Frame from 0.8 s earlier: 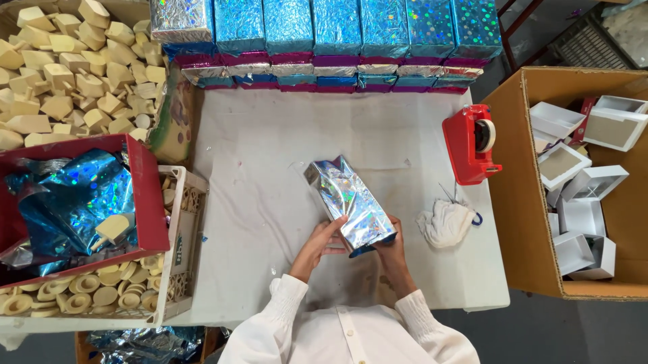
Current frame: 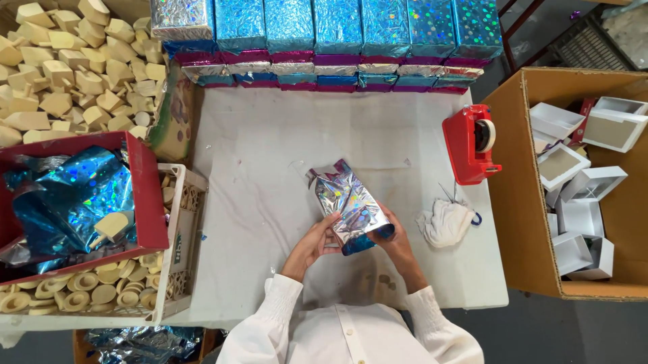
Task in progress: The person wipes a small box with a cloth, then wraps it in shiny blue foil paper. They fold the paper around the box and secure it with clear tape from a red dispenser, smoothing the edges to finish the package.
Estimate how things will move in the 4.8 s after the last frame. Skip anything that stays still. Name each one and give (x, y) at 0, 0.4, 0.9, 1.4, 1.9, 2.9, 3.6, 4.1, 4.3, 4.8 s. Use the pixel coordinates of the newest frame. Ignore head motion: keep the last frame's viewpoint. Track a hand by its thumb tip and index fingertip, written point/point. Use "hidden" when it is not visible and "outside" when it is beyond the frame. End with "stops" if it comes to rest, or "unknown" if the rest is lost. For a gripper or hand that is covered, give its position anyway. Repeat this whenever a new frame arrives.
box wrapped in silver holographic foil: (350, 206) (352, 203) (352, 204) (354, 204) (354, 218) (354, 252) (337, 214) (344, 214) (349, 200) (346, 213)
left hand: (335, 212)/(346, 222) (340, 212)/(347, 224) (345, 220)/(345, 224) (348, 222)/(346, 228) (347, 249)/(347, 238) (333, 222)/(336, 212) (316, 214)/(298, 206) (322, 216)/(314, 198) (334, 220)/(323, 197) (335, 226)/(313, 204)
right hand: (366, 234)/(374, 203) (365, 230)/(378, 211) (373, 232)/(382, 216) (377, 233)/(386, 226) (389, 215)/(386, 192) (376, 235)/(375, 213) (364, 244)/(373, 221) (382, 221)/(385, 192) (370, 214)/(380, 182) (365, 221)/(380, 205)

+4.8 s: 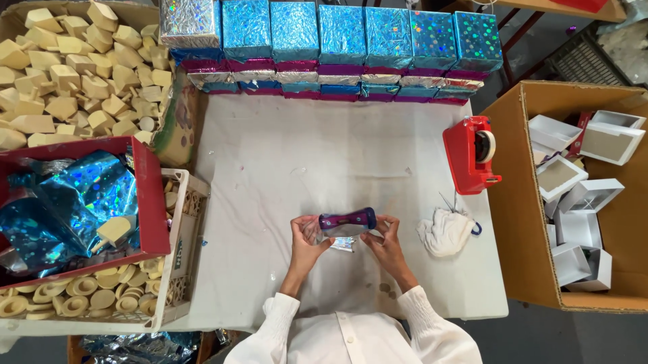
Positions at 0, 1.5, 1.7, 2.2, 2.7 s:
left hand: (333, 239)/(312, 217) (320, 222)/(325, 225) (322, 222)/(327, 226) (322, 221)/(323, 223) (338, 234)/(333, 220)
right hand: (363, 235)/(378, 218) (362, 259)/(375, 234) (364, 263)/(376, 242) (366, 261)/(380, 242) (368, 229)/(373, 206)

